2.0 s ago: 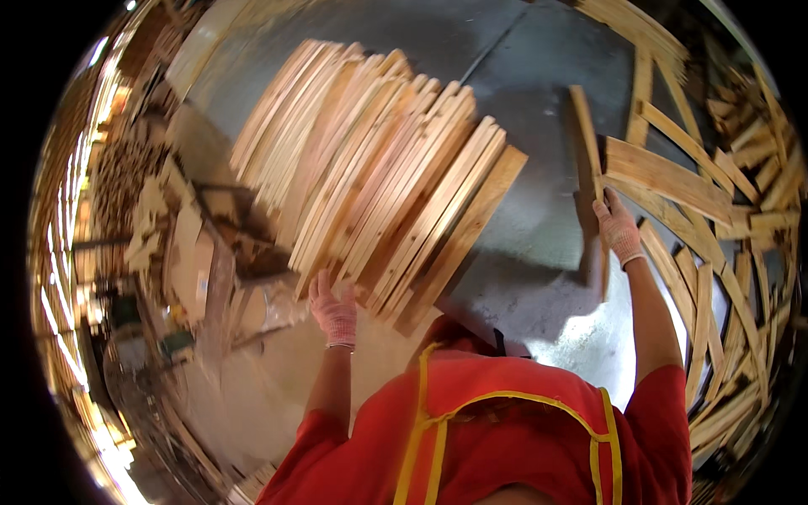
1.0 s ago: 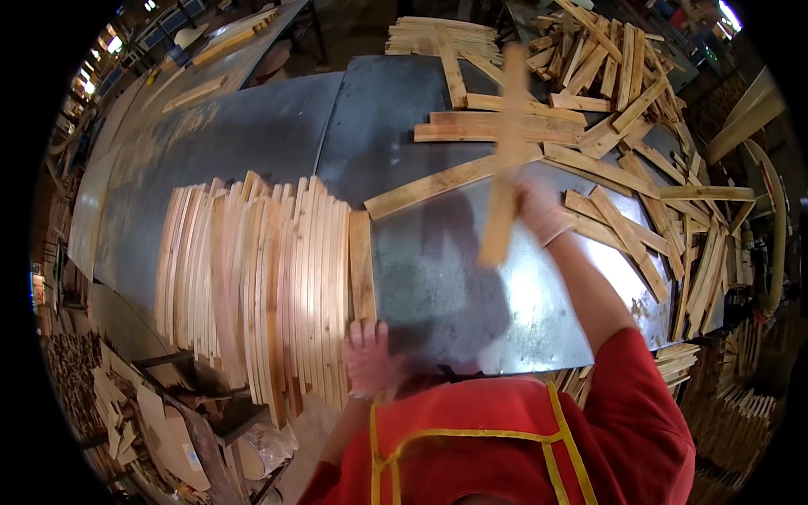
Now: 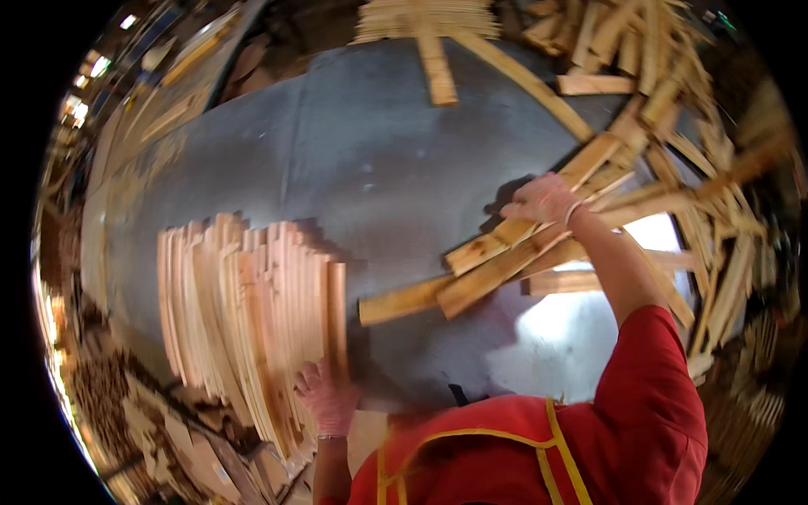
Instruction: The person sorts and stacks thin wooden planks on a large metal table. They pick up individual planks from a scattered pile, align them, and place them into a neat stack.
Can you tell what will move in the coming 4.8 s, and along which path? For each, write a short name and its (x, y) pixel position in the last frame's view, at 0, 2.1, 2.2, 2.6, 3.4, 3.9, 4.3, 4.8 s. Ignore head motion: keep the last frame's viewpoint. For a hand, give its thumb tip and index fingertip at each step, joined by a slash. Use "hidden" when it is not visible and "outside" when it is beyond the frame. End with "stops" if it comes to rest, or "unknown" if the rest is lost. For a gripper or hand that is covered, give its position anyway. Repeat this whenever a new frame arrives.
long yellowish plank: (423, 297) (423, 297) (423, 297) (423, 297) (535, 346) (410, 331) (380, 341) (380, 341)
light wooden plank: (518, 230) (439, 333) (412, 323) (360, 343) (360, 343) hidden hidden hidden
reddish wooden plank: hidden (647, 309) (647, 309) (647, 309) (647, 309) (647, 309) (629, 256) (586, 274)
flat tan plank: hidden (661, 322) (661, 322) (654, 308) (636, 208) (636, 208) (636, 208) hidden
left hand: (348, 388)/(315, 360) (435, 384)/(427, 366) (406, 385)/(396, 371) (394, 385)/(368, 361) (366, 383)/(341, 360) (390, 386)/(376, 362) (450, 353)/(437, 316) (529, 341)/(523, 322)
right hand: (505, 208)/(523, 205) (459, 343)/(451, 324) (507, 332)/(507, 307) (642, 303)/(650, 271) (538, 262)/(536, 263) (501, 302)/(517, 273) (642, 240)/(657, 248) (617, 220)/(631, 211)

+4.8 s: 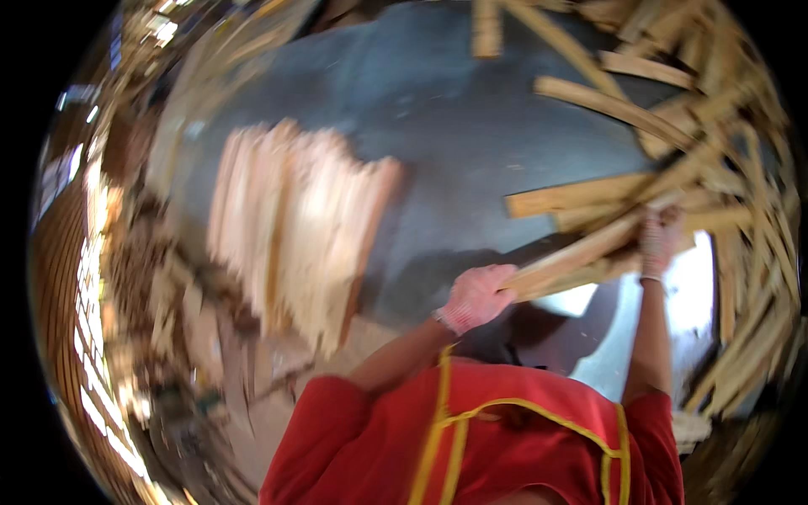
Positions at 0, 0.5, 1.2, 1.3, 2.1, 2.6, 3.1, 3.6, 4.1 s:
reddish wooden plank: (587, 246) (399, 249) (396, 260) (396, 260) hidden hidden hidden hidden hidden
yellow-brown plank: (600, 269) (594, 193) (434, 254) (421, 250) (356, 277) (373, 236) (363, 233) hidden hidden
golden wooden plank: (486, 25) (486, 25) (486, 25) (486, 25) (486, 25) (486, 25) (457, 113) (415, 213) (382, 230)
golden wooden plank: hidden hidden hidden hidden (636, 238) (636, 238) (636, 238) (641, 225) (419, 264)
left hand: (508, 296)/(509, 274) (370, 335)/(360, 322) (321, 345)/(330, 346) (304, 341)/(311, 339) (324, 293)/(320, 286) (346, 298)/(317, 271) (375, 297)/(362, 264) (426, 261)/(405, 228) (377, 298)/(361, 272)
right hand: (642, 206)/(664, 206) (631, 175)/(664, 173) (457, 246)/(476, 213) (437, 246)/(457, 216) (387, 259)/(363, 228) (366, 240)/(385, 209) (466, 194)/(482, 168) (640, 218)/(668, 214) (467, 270)/(455, 241)

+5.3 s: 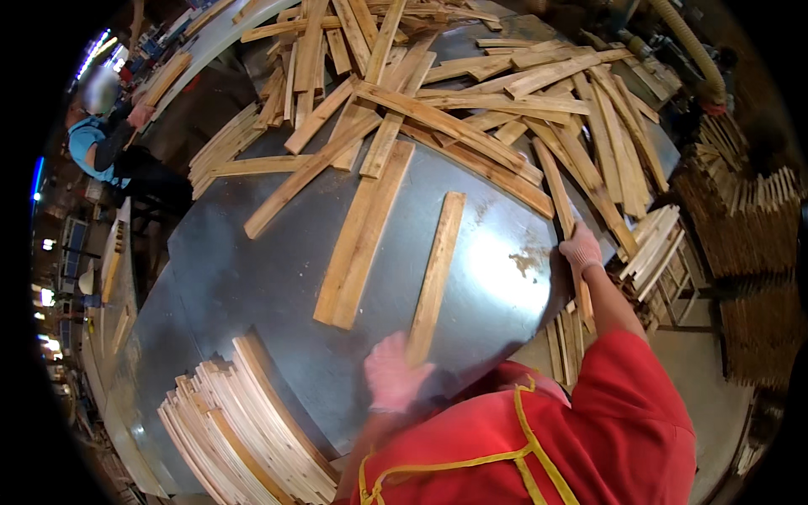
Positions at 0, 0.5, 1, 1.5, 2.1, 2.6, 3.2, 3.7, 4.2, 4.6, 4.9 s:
pair of tan planks: (364, 234) (369, 213) (365, 290) (300, 361) (294, 371) (281, 412) (281, 412) hidden hidden hidden hidden
narrow brown plank: (564, 221) (588, 192) (588, 192) hidden hidden hidden hidden hidden hidden hidden hidden
pale-edged plank: (442, 124) (424, 113) (431, 240) (345, 357) (321, 377) hidden hidden hidden hidden hidden hidden
long brown plank: hidden hidden (402, 238) (370, 304) (370, 304) (370, 304) (370, 304) (365, 299) (333, 370) (299, 403) (303, 408)
short pale plank: hidden hidden (450, 135) (450, 135) (438, 160) (348, 309) hidden hidden hidden hidden hidden
dark tan plank: hidden hidden hidden hidden hidden hidden (519, 209) (372, 133) hidden hidden hidden
orange-tan plank: hidden hidden hidden hidden hidden hidden hidden hidden (540, 255) (368, 335) (311, 382)
left hand: (415, 365)/(394, 337) (364, 296)/(329, 270) (382, 371)/(366, 360) (359, 385)/(319, 378) (345, 415)/(311, 407) (373, 370)/(351, 356) (343, 413)/(310, 400) (388, 370)/(361, 348) (387, 423)/(380, 410) (349, 442)/(318, 435) (351, 439)/(321, 433)
right hand: (564, 244)/(575, 227) (489, 158)/(492, 129) (432, 294)/(416, 289) (357, 430)/(355, 423) (411, 185)/(410, 193) (390, 406)/(381, 387) (494, 256)/(489, 219) (418, 173)/(414, 142) (536, 270)/(541, 247) (376, 360)/(377, 356) (339, 430)/(342, 414)

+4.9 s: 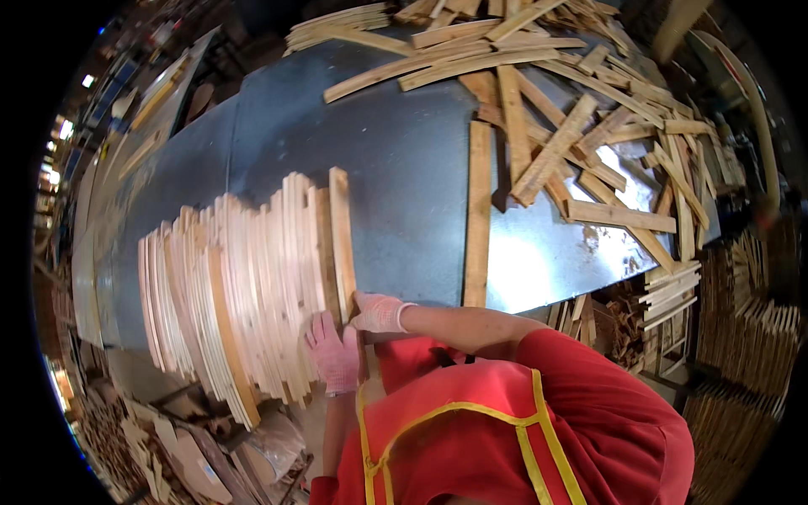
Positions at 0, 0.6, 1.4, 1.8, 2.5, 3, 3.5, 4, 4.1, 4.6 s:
orange-tan plank: (343, 252) (347, 267) (347, 267) (364, 264) (346, 254) (355, 277) hidden hidden hidden hidden
pair of pale planks: hidden (521, 155) (431, 239) (397, 253) (362, 245) (372, 265) (353, 259) stops
bunch of long planks: hidden hidden hidden hidden hidden (490, 108) (503, 104) (511, 155) (526, 178) (480, 209)
left hand: (352, 331)/(325, 311) (444, 269)/(418, 240) (463, 315)/(435, 284) (398, 344)/(373, 315) (358, 340)/(330, 318) (356, 354)/(334, 335) (366, 340)/(343, 319) (449, 304)/(424, 268) (480, 279)/(459, 238) (489, 288)/(477, 263)
right hand: (352, 312)/(360, 299) (506, 205)/(504, 190) (435, 279)/(442, 242) (403, 284)/(418, 253) (384, 309)/(376, 276) (380, 292)/(376, 266) (450, 145)/(440, 100) (502, 168)/(489, 146) (503, 202)/(489, 184) (569, 165)/(563, 161)

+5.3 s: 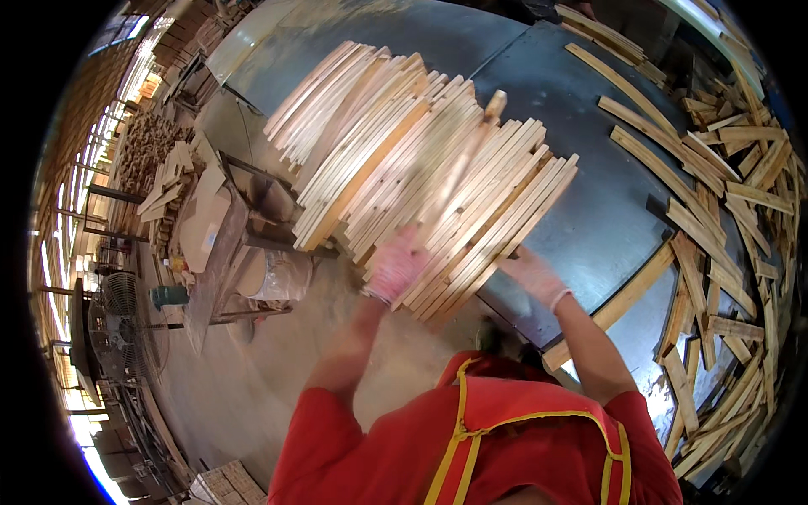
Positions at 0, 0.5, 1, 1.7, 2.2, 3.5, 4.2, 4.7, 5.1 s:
long golden plank: (612, 303) (610, 294) (535, 226) hidden hidden hidden hidden hidden hidden
pinkish wooden plank: (452, 183) (388, 162) (392, 160) hidden hidden hidden hidden hidden hidden
long tan plank: hidden (707, 238) (707, 238) (558, 251) (545, 245) hidden hidden hidden hidden
orange-sided plank: hidden hidden hidden hidden (477, 225) (469, 183) (321, 106) (306, 139) (306, 139)
left hand: (425, 248)/(418, 221) (387, 218)/(382, 189) (486, 286)/(490, 247) (410, 316)/(415, 322) (396, 284)/(415, 279) (453, 230)/(439, 200) (309, 135)/(304, 115) (352, 223)/(333, 199) (402, 303)/(403, 299)
right hand: (510, 261)/(519, 247) (610, 283)/(643, 279) (621, 216)/(615, 220) (509, 336)/(517, 329) (577, 203)/(586, 187) (504, 262)/(522, 238) (515, 261)/(545, 245) (505, 259)/(538, 245) (526, 237)/(546, 229)

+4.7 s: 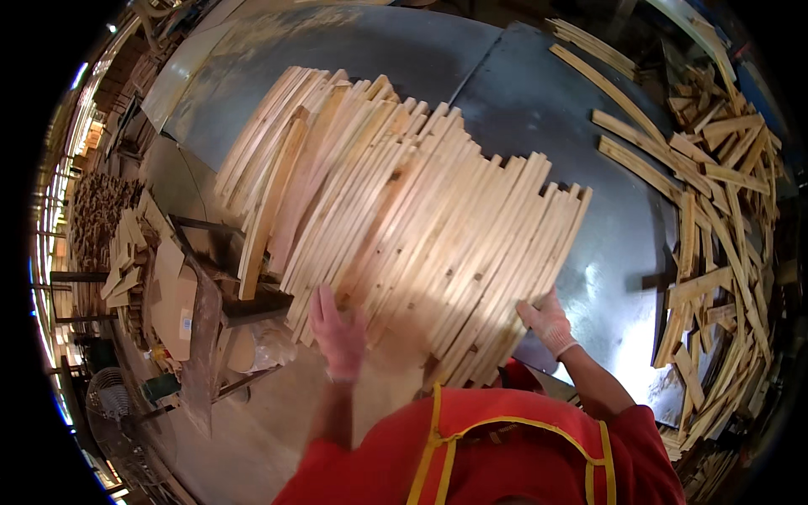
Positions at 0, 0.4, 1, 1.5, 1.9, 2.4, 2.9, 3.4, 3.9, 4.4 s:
large bundle of pale planks: (499, 271) (490, 267) (517, 277) (592, 254) (552, 306) (503, 318) stops
thin pale plank: hidden hidden hidden hidden hidden hidden (493, 308) (493, 310) (521, 309) (552, 308)
left hand: (349, 304)/(322, 283) (419, 370)/(416, 361) (489, 266)/(462, 258) (547, 271)/(513, 224) (499, 263)/(503, 230) (423, 329)/(427, 314) (438, 387)/(448, 390) (440, 407)/(443, 390) (445, 376)/(451, 380) (439, 410)/(440, 392)
right hand: (519, 308)/(544, 282) (540, 286)/(552, 267) (554, 267)/(573, 254) (628, 277)/(641, 244) (608, 298)/(633, 261) (547, 342)/(558, 315) (517, 372)/(531, 348) (452, 366)/(459, 337) (718, 238)/(704, 229) (525, 352)/(525, 330)

